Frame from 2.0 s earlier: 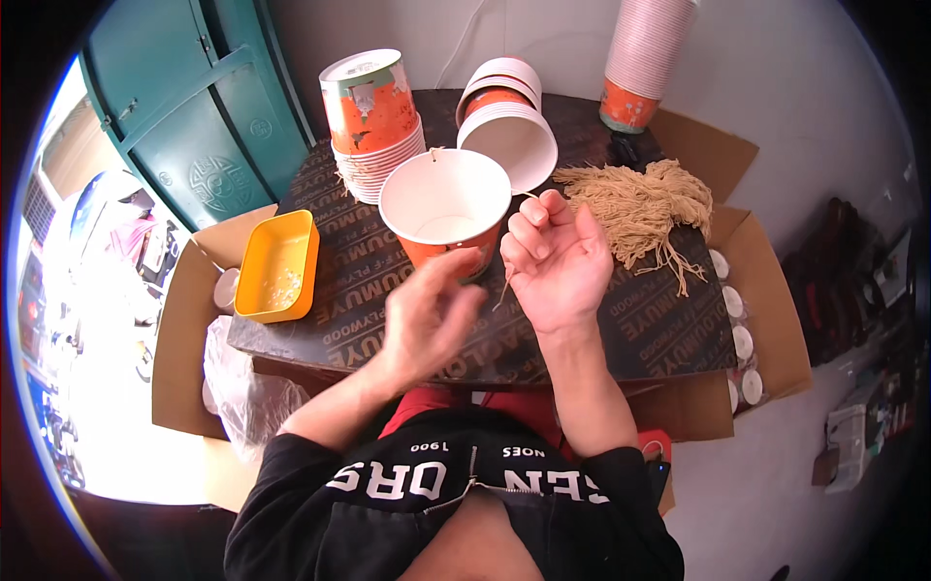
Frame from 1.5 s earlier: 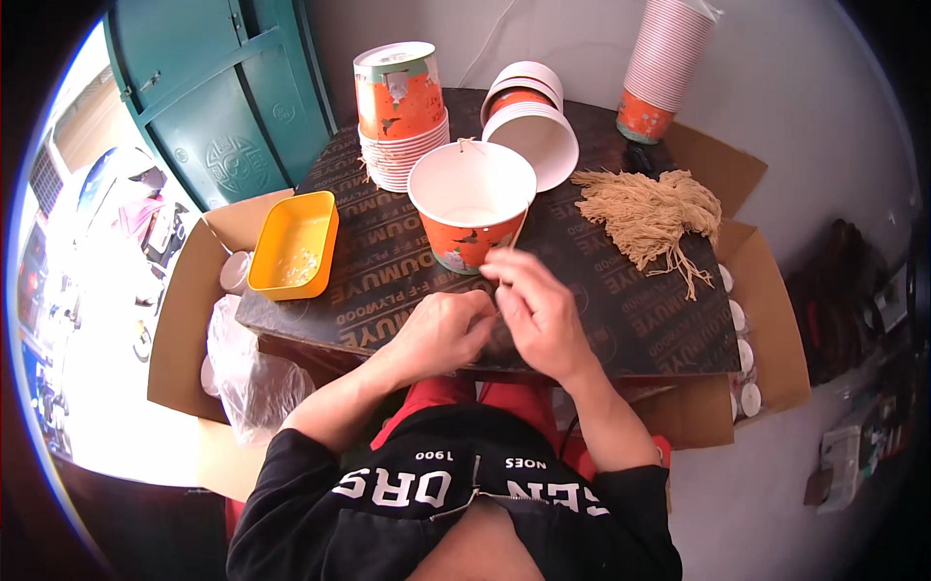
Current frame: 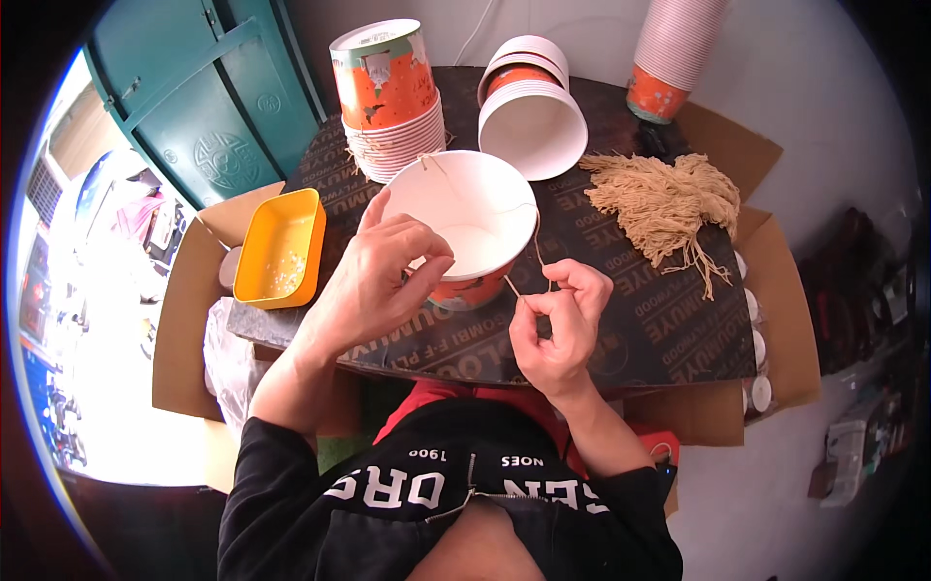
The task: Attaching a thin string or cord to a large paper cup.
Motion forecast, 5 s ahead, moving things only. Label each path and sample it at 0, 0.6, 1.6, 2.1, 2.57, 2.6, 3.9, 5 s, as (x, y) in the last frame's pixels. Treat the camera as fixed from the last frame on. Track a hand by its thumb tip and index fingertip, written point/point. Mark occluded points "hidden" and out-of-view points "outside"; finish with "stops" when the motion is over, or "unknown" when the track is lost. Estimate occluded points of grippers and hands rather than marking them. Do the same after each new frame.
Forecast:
thin tan string: (535, 232) (533, 214) (529, 212) (533, 224) (522, 226) (519, 226) (501, 231) (502, 244)
left hand: (437, 262)/(437, 262) (439, 256)/(445, 254) (473, 270)/(475, 269) (485, 265)/(470, 270) (495, 260)/(488, 264) (495, 261)/(489, 264) (495, 264)/(484, 260) (489, 260)/(482, 251)
right hand: (525, 304)/(530, 306) (513, 296)/(519, 298) (496, 287)/(504, 288) (504, 291)/(507, 287) (536, 269)/(530, 253) (539, 262)/(532, 245) (520, 255)/(519, 251) (513, 263)/(517, 255)

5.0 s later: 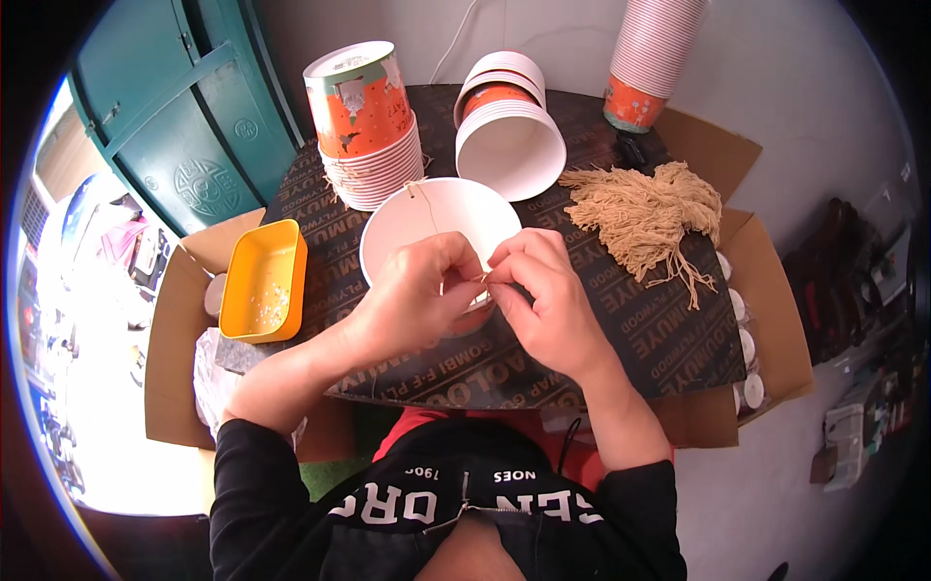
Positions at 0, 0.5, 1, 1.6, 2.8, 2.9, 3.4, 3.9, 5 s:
large orange paper cup: (442, 251) (439, 249) (447, 252) (440, 254) (444, 255) (444, 254) (446, 258) (455, 263) (327, 56)
thin tan string: (482, 273) (476, 296) (490, 271) (486, 279) (483, 288) (477, 274) (515, 272) (506, 314) hidden
left hand: (470, 290)/(462, 282) (460, 278)/(454, 278) (478, 277)/(477, 272) (470, 311)/(462, 304) (464, 307)/(468, 301) (462, 308)/(465, 304) (443, 299)/(443, 306) (383, 248)/(364, 247) (401, 62)/(394, 65)
right hand: (494, 291)/(497, 284) (504, 320)/(509, 327) (495, 296)/(501, 293) (495, 292)/(503, 290) (490, 302)/(484, 306) (498, 296)/(496, 302) (535, 288)/(539, 298) (512, 349)/(517, 339) (586, 326)/(572, 332)

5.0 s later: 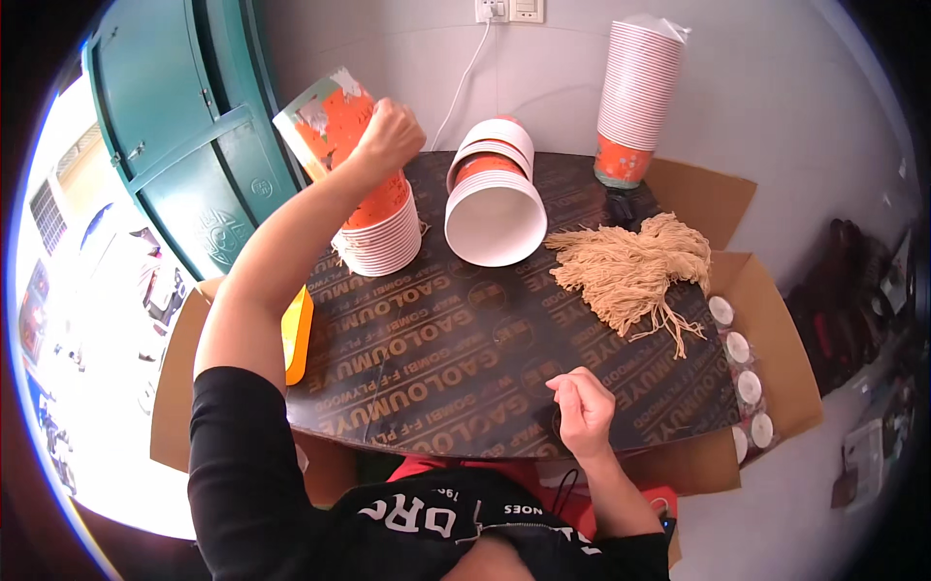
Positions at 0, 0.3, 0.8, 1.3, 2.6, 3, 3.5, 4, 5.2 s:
large orange paper cup: (333, 128) (349, 146) (356, 165) stops
large orange paper cup: (495, 222) (495, 222) (495, 222) (493, 223) (440, 329) (422, 340) (439, 340) (443, 341) (503, 318)
left hand: (399, 134)/(393, 137) (420, 175)/(415, 174) (446, 228)/(433, 212) (450, 227)/(444, 229) (339, 249)/(383, 244) (320, 317)/(350, 300) (436, 395)/(399, 318) (432, 399)/(418, 347) (435, 384)/(433, 378)
right hand: (565, 379)/(553, 386) (551, 363)/(546, 366) (549, 244)/(558, 228) (542, 222)/(549, 220) (535, 335)/(523, 317) (472, 393)/(453, 371) (497, 371)/(484, 362) (481, 378)/(475, 363) (450, 392)/(451, 383)

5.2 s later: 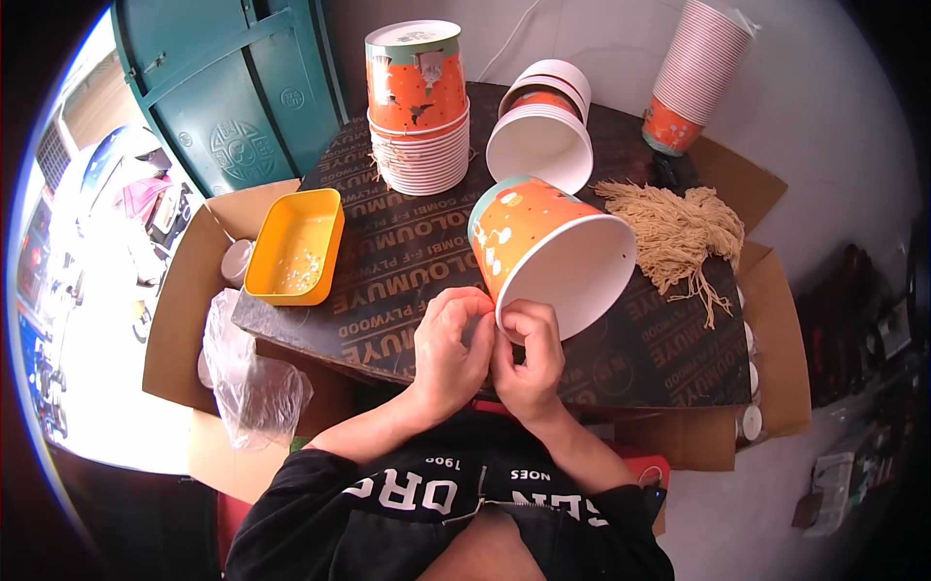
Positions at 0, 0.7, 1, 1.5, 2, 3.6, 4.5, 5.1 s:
large orange paper cup: (550, 257) (473, 236) (468, 241) (468, 241) (468, 241) (468, 241) (470, 252) (487, 254)
left hand: (483, 316)/(483, 310) (265, 226)/(264, 230) (265, 231)/(265, 233) (246, 230)/(251, 216) (266, 234)/(271, 223) (450, 278)/(455, 267) (514, 291)/(514, 288) (497, 296)/(510, 261)
right hand: (497, 327)/(504, 316) (499, 298)/(495, 279) (618, 306)/(622, 294) (686, 304)/(688, 303) (680, 295)/(683, 299) (534, 313)/(552, 287) (521, 308)/(535, 280) (539, 331)/(557, 305)

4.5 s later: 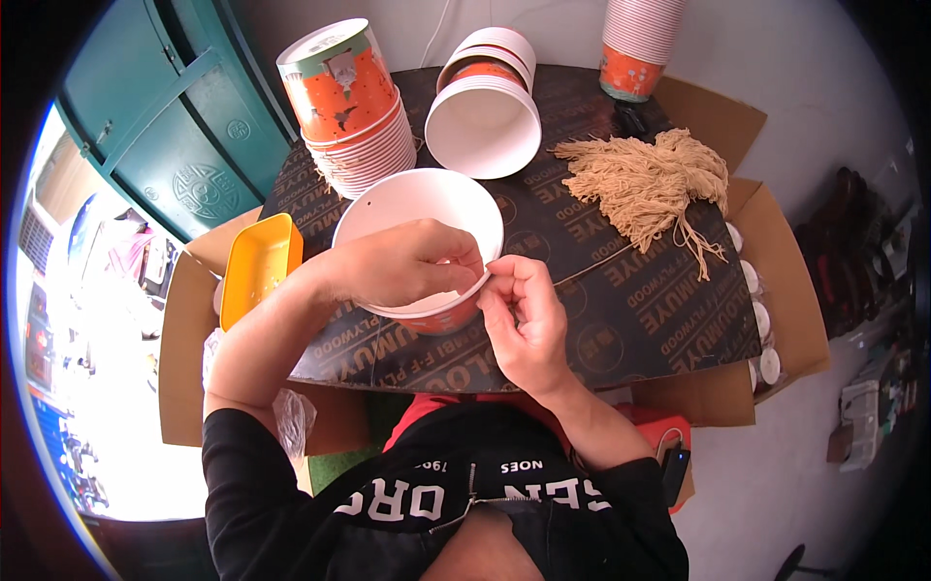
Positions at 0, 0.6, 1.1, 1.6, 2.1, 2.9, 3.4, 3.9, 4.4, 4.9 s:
thin tan string: (585, 270) (600, 275) (578, 300) (578, 302) (587, 291) (587, 290) (583, 290) (574, 282) (602, 256) (488, 322)
left hand: (468, 283)/(471, 278) (445, 293)/(447, 256) (467, 344)/(466, 337) (457, 341)/(469, 334) (433, 279)/(443, 259) (450, 293)/(470, 273) (456, 279)/(453, 277) (465, 281)/(459, 286) (484, 278)/(484, 273) (482, 275)/(480, 275)
right hand: (481, 299)/(491, 266) (504, 320)/(517, 290) (482, 349)/(489, 332) (479, 346)/(482, 347) (491, 312)/(494, 314) (483, 300)/(487, 305) (481, 297)/(488, 297) (478, 307)/(481, 301) (529, 283)/(512, 296) (506, 269)/(503, 256)

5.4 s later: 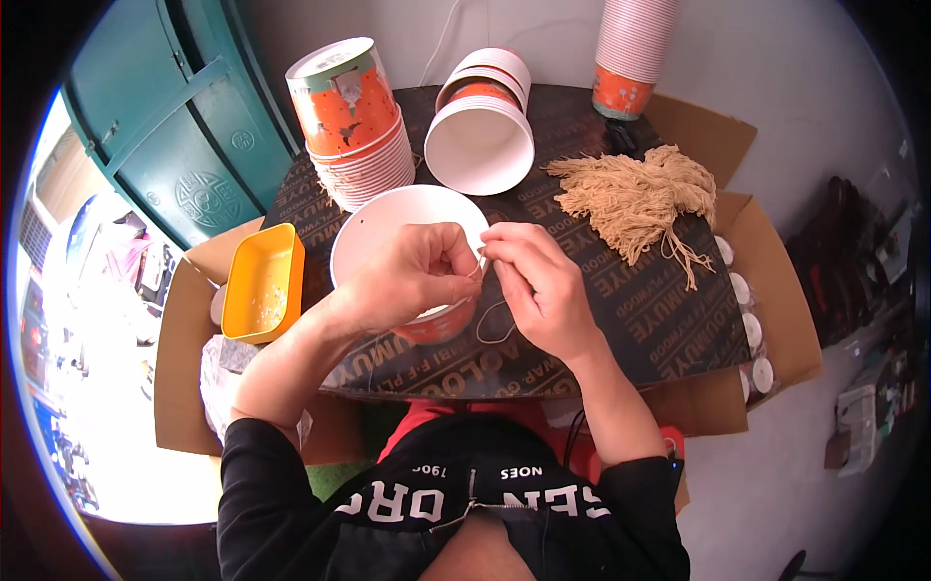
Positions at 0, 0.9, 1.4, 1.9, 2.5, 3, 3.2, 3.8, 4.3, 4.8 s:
large orange paper cup: (413, 263) (417, 255) (419, 256) (417, 255) (416, 251) (413, 251) (413, 253) (414, 251) (416, 251) (433, 250)
left hand: (473, 288)/(463, 281) (467, 283)/(460, 269) (454, 275)/(448, 276) (443, 257)/(437, 261) (453, 273)/(457, 267) (460, 287)/(457, 277) (462, 288)/(459, 279) (447, 268)/(443, 268) (438, 263)/(435, 266) (350, 195)/(389, 187)
right hand: (498, 269)/(493, 257) (481, 274)/(471, 263) (484, 279)/(489, 277) (485, 311)/(487, 305) (479, 271)/(478, 281) (476, 272)/(466, 289) (480, 273)/(467, 292) (497, 292)/(502, 291) (499, 304)/(500, 313) (542, 234)/(531, 252)

